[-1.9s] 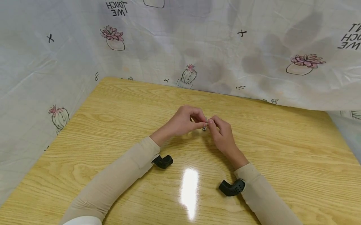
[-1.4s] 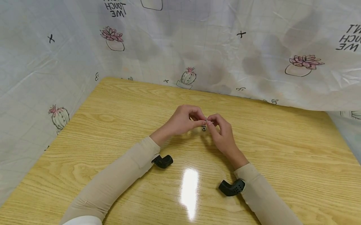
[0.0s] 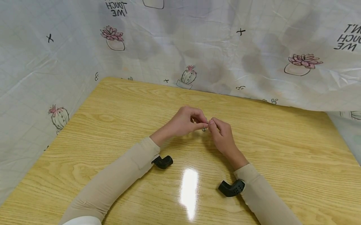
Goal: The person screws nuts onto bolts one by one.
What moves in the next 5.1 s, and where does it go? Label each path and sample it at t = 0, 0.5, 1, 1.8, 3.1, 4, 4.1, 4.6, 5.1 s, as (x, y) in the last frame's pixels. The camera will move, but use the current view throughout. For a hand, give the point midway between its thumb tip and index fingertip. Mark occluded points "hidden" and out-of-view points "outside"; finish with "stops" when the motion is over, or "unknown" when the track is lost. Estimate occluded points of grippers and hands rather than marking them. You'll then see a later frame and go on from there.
short bolt with small nut: (208, 124) (208, 121) (208, 124) (207, 123) (204, 118) (200, 131) (200, 131) (199, 135) (200, 135)
left hand: (206, 126) (205, 122) (206, 125) (204, 125) (200, 118) (193, 131) stops
right hand: (210, 127) (207, 122) (209, 126) (205, 125) (207, 121) (202, 133) (201, 133) stops

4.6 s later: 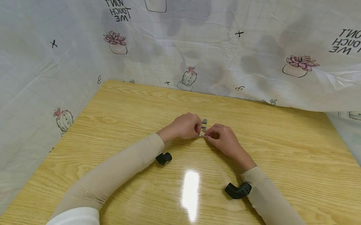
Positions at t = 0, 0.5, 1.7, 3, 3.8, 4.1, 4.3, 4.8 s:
long silver bolt: (203, 127) (203, 127) (203, 127) (200, 127) (197, 123) stops
left hand: (195, 136) (196, 135) (189, 129) (191, 127) (190, 123) stops
right hand: (203, 137) (204, 136) (203, 133) (205, 129) (201, 131) stops

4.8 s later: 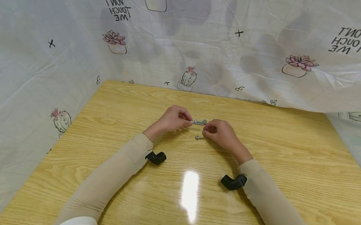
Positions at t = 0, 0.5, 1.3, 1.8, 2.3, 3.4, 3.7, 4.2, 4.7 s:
long silver bolt: (198, 123) (200, 123) (200, 123) (202, 123) (203, 121) (204, 121) (204, 120) (204, 121) (205, 119)
silver hex nut: (204, 130) (207, 126) (207, 123) (209, 122) (211, 121) stops
left hand: (191, 123) (193, 123) (194, 123) (195, 122) (196, 121) (197, 121) (197, 121) (197, 121) (199, 119)
right hand: (202, 132) (206, 127) (206, 124) (207, 123) (209, 121) (210, 120) stops

